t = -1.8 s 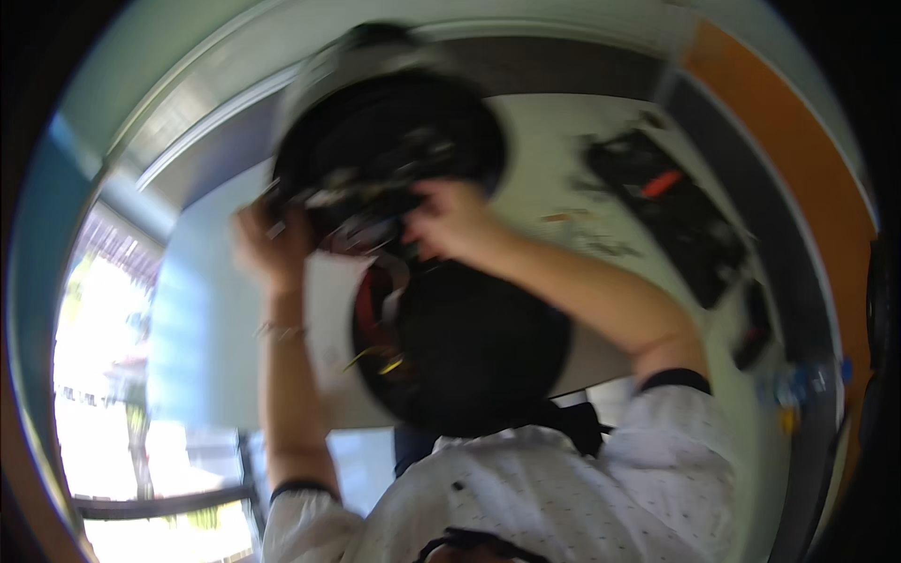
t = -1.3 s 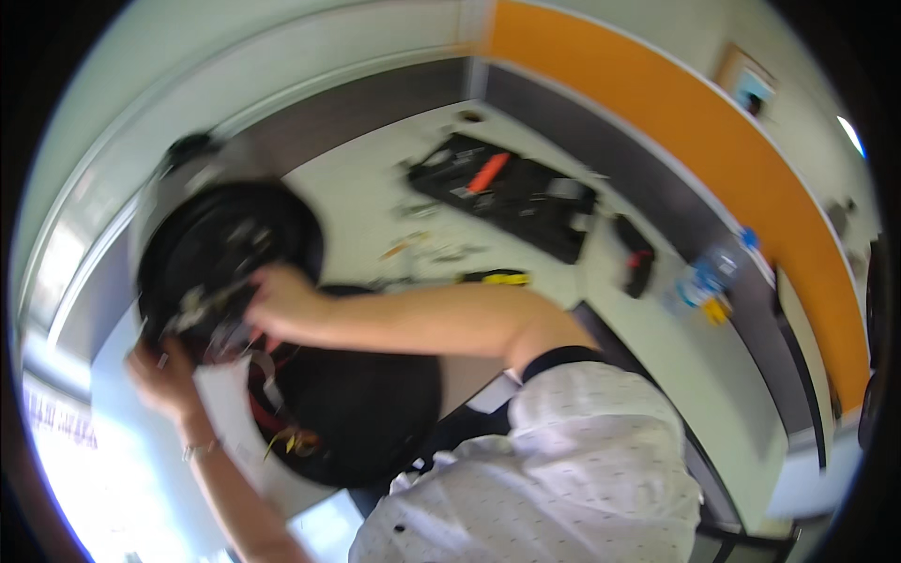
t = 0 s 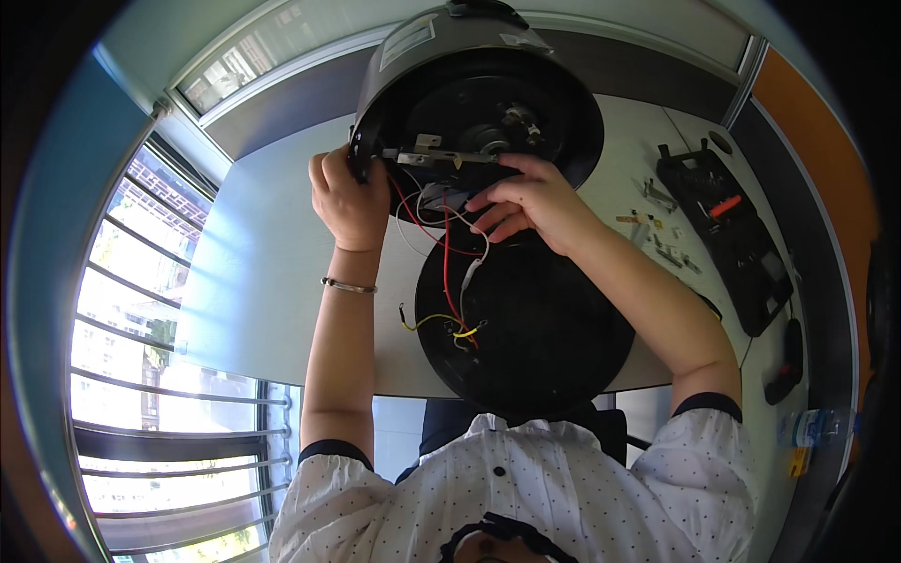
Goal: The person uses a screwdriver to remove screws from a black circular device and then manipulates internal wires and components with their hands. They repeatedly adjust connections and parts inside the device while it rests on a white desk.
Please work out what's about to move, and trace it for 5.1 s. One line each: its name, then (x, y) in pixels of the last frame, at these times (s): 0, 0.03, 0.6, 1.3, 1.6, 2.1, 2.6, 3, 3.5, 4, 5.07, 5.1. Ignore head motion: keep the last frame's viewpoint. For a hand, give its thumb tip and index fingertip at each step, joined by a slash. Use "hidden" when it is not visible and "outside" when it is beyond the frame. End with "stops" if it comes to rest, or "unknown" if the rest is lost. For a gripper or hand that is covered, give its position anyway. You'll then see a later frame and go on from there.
rice cooker body: (476, 115) (477, 115) (477, 115) (474, 115) (474, 116) (474, 116) (469, 113) (466, 110) (466, 113) (456, 116) stops
left hand: (370, 157)/(351, 149) (369, 157)/(351, 150) (368, 161)/(349, 148) (370, 161)/(352, 139) (368, 162)/(352, 138) (367, 162)/(351, 139) (363, 163)/(347, 145) (368, 161)/(348, 148) (362, 162)/(343, 148) (355, 171)/(333, 160) (364, 167)/(345, 151) (365, 166)/(345, 150)
right hand: (494, 192)/(501, 161) (494, 189)/(502, 159) (507, 168)/(489, 151) (517, 165)/(495, 154) (517, 167)/(495, 154) (474, 180)/(473, 156) (459, 168)/(457, 155) (461, 165)/(455, 150) (517, 180)/(510, 167) (531, 207)/(516, 186) (432, 196)/(439, 205) (432, 198)/(438, 207)

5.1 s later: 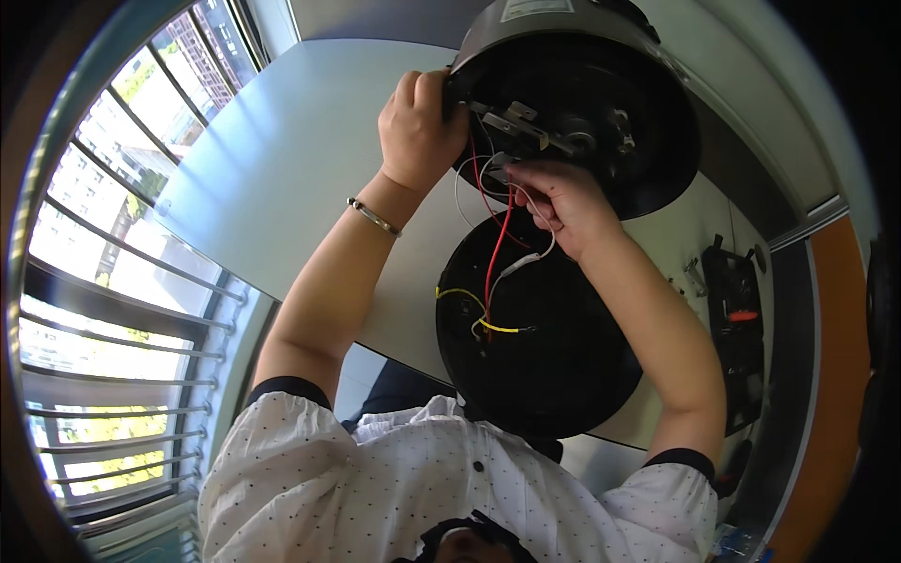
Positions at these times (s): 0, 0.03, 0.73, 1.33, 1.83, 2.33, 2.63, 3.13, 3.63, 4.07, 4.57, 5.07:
thick red wire: (500, 245) (498, 246) (518, 249) (506, 254) (502, 236) (522, 233) (529, 232) (527, 232) (517, 234) (514, 236) (496, 230) (489, 233)
right hand: (512, 166)/(513, 179) (512, 169)/(512, 180) (512, 185)/(511, 179) (515, 174)/(512, 169) (495, 158)/(499, 149) (513, 154)/(517, 148) (520, 158)/(524, 153) (524, 156)/(526, 153) (509, 151)/(512, 155) (509, 144)/(511, 152) (503, 133)/(497, 148) (499, 134)/(492, 148)

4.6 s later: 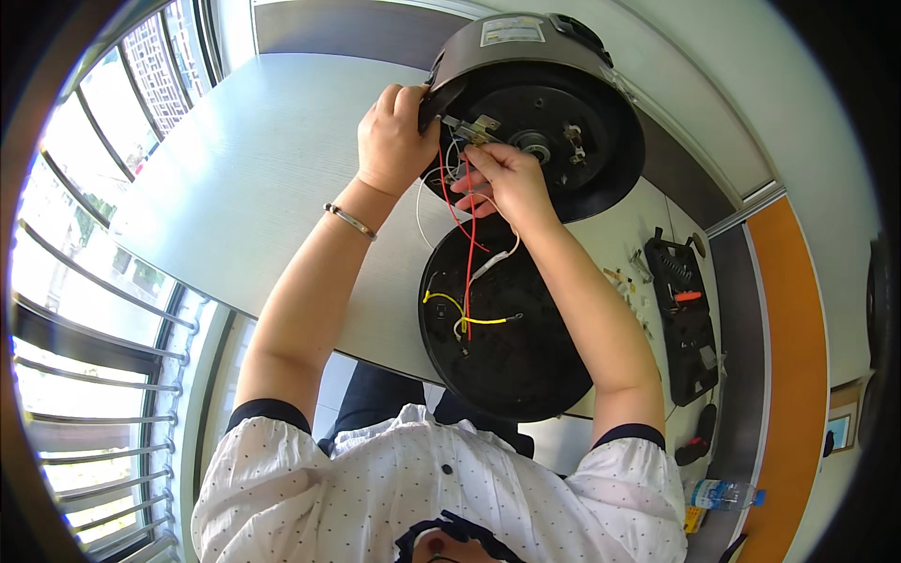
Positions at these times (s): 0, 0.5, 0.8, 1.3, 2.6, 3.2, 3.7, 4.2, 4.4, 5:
thick red wire: (473, 234) (464, 236) (465, 236) (464, 238) (446, 240) (441, 241) (444, 239) (436, 243) (466, 251) (467, 228)
right hand: (469, 148)/(462, 161) (465, 148)/(456, 162) (466, 148)/(458, 160) (465, 149)/(456, 161) (452, 149)/(444, 163) (449, 146)/(442, 166) (448, 147)/(440, 162) (449, 187)/(442, 207) (478, 197)/(462, 204) (474, 244)/(453, 263)

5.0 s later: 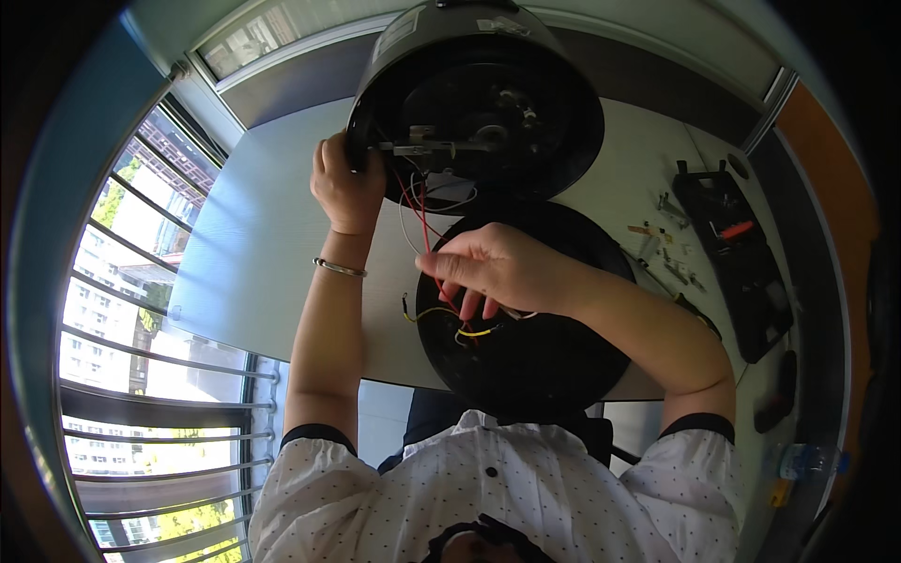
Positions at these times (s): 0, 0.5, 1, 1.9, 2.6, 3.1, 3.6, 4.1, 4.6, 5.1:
rice cooker body: (476, 108) (473, 107) (472, 106) (466, 106) (461, 108) (458, 108) (457, 107) (460, 106) (455, 109) (453, 109)
thick red wire: (427, 242) (453, 255) (448, 259) (499, 240) (465, 299) (457, 306) (421, 318) (357, 251) stops
right hand: (424, 260)/(436, 277) (491, 260)/(476, 238) (457, 300)/(444, 227) (512, 254)/(505, 223) (491, 225)/(448, 208) (473, 224)/(470, 202) (491, 190)/(469, 168) (518, 210)/(490, 188) (470, 239)/(470, 230) (465, 215)/(466, 198)

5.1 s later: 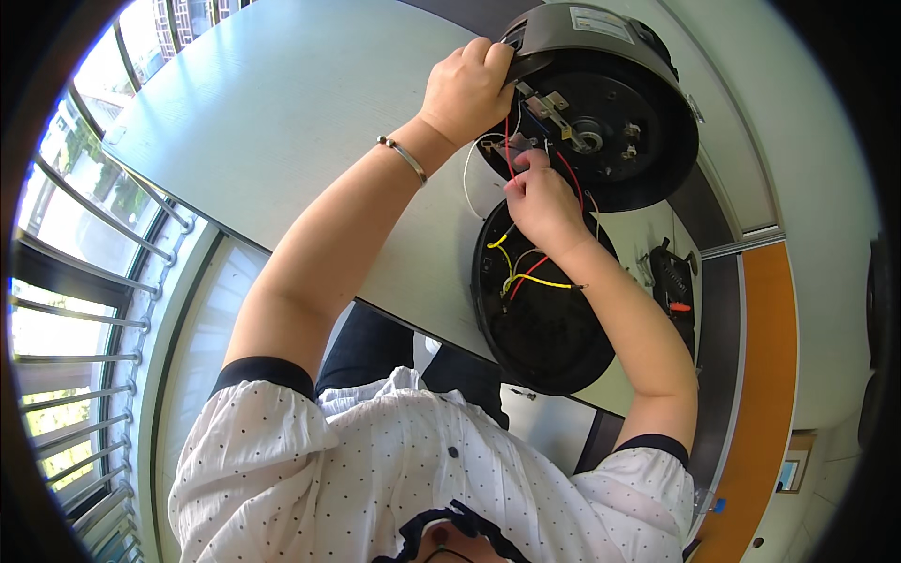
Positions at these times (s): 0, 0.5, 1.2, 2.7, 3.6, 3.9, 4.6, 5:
round black base cover: (548, 291) (548, 291) (548, 291) (563, 309) (566, 307) (565, 308) (572, 308) (574, 309)
left hand: (507, 79)/(503, 60) (507, 80)/(503, 63) (507, 79)/(504, 61) (504, 81)/(505, 57) (507, 81)/(507, 56) (503, 80)/(500, 59) (482, 74)/(478, 50) (488, 72)/(491, 50)
right hand: (516, 184)/(522, 170) (500, 183)/(498, 155) (493, 188)/(500, 141) (523, 205)/(538, 209) (525, 216)/(524, 205) (550, 201)/(548, 200) (490, 202)/(488, 170) (490, 192)/(490, 156)

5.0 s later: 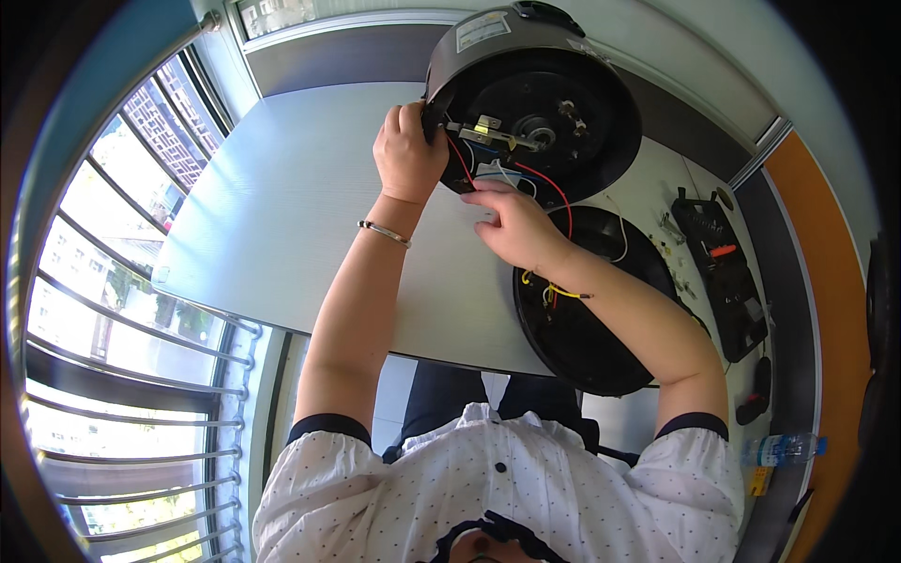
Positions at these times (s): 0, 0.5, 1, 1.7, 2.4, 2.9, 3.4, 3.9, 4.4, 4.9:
rice cooker body: (532, 108) (533, 112) (531, 114) (531, 111) (530, 111) (517, 109) (475, 103) (469, 104) stops
left hand: (432, 124)/(422, 106) (430, 125)/(422, 108) (431, 124)/(420, 107) (426, 124)/(418, 108) (425, 127)/(413, 112) (413, 130)/(397, 119) (386, 153)/(369, 150) (397, 161)/(381, 159) (400, 165)/(385, 163) (407, 169)/(389, 168)
right hand: (482, 225)/(470, 194) (469, 216)/(458, 201) (467, 222)/(463, 197) (455, 219)/(444, 192) (579, 226)/(563, 219) (711, 253)/(710, 238) (600, 155)/(621, 130) (569, 121)/(566, 91) (492, 158)/(498, 115) (482, 139)/(485, 108)

